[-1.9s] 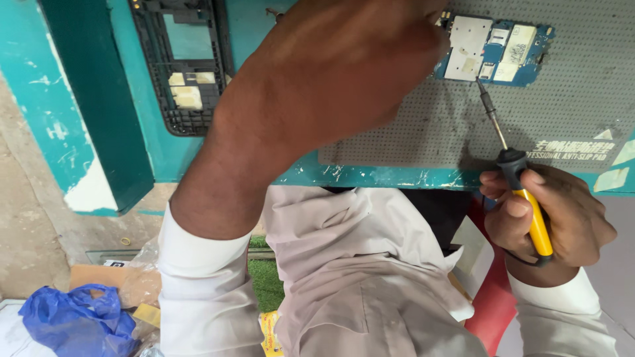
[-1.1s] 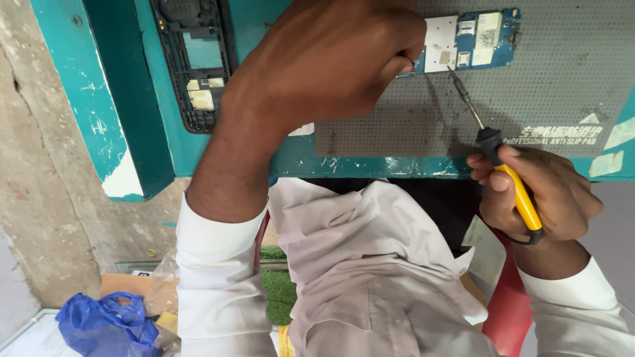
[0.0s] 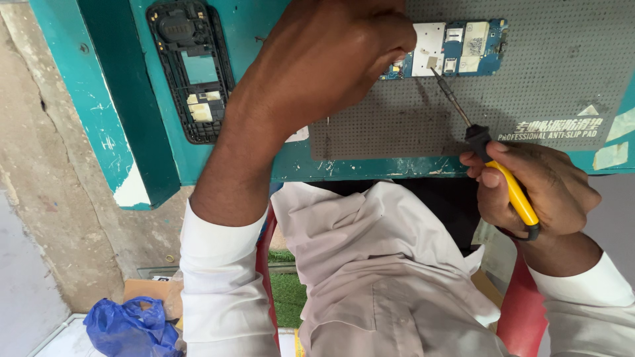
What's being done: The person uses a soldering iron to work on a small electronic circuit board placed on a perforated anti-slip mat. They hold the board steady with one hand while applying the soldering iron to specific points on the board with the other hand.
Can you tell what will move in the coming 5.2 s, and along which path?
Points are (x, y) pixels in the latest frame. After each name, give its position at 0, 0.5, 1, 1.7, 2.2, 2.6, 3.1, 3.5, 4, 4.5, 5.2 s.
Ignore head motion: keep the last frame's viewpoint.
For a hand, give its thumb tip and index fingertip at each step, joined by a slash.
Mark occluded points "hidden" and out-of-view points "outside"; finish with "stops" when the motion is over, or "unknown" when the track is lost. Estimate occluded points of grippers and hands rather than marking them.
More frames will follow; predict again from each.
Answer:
yellow and black soldering iron: (483, 149) (482, 149) (479, 149) (472, 150) (479, 150) (490, 149) (531, 147) (538, 149) (526, 153) stops
blue phone circuit board: (443, 50) (441, 50) (444, 49) (444, 46) (445, 46) (442, 47) (420, 45) (436, 37) (430, 32) (428, 28) (437, 39)
left hand: (388, 50)/(388, 52) (387, 51)/(386, 56) (390, 51)/(389, 56) (386, 63)/(391, 61) (384, 90)/(396, 70) (385, 88)/(395, 66) (382, 117)/(378, 85) (398, 115)/(397, 86) (393, 108)/(394, 86) (395, 101)/(393, 87) (397, 98)/(398, 76)
right hand: (488, 159)/(492, 144) (487, 158)/(491, 146) (483, 157)/(488, 145) (477, 155)/(483, 141) (484, 157)/(488, 143) (495, 161)/(501, 146) (534, 165)/(542, 141) (544, 169)/(550, 146) (534, 170)/(537, 149) stops

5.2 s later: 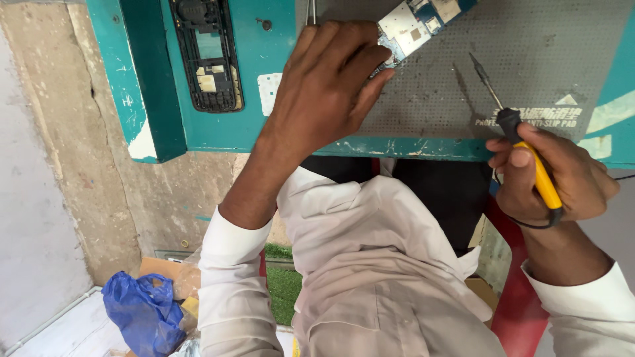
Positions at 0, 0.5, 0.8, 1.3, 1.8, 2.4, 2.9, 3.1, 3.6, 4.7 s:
left hand: (383, 77)/(382, 54) (385, 53)/(373, 48) (372, 37)/(371, 30) (375, 40)/(372, 28) (374, 32)/(363, 35) (369, 30)/(367, 32) (393, 27)/(383, 36) (385, 38)/(383, 35) (367, 41)/(380, 39) (375, 32)/(377, 41)
right hand: (515, 146)/(524, 127) (509, 137)/(514, 119) (510, 137)/(515, 119) (511, 139)/(516, 120) (513, 143)/(517, 124) (514, 142)/(518, 120) (514, 143)/(520, 122) stops

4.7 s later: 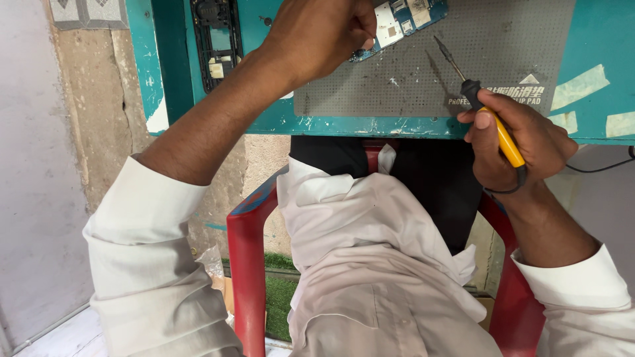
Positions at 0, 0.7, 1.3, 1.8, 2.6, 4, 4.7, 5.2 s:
yellow and black soldering iron: (477, 101) (478, 98) (478, 98) (478, 98) (478, 97) (435, 124) (442, 138) (444, 139)
blue phone circuit board: (397, 21) (398, 20) (399, 21) (399, 21) (399, 22) (409, 39) (392, 27) (392, 29)
left hand: (362, 33)/(364, 40) (359, 34)/(368, 33) (359, 34)/(364, 39) (363, 37)/(368, 33) (364, 34)/(360, 43) (388, 62)/(377, 42) (371, 25)/outside (378, 20)/outside
right hand: (482, 109)/(485, 93) (484, 104)/(487, 90) (483, 106)/(485, 90) (481, 107)/(484, 89) (482, 107)/(485, 89) (435, 125)/(445, 115) (439, 146)/(451, 138) (443, 144)/(455, 137)

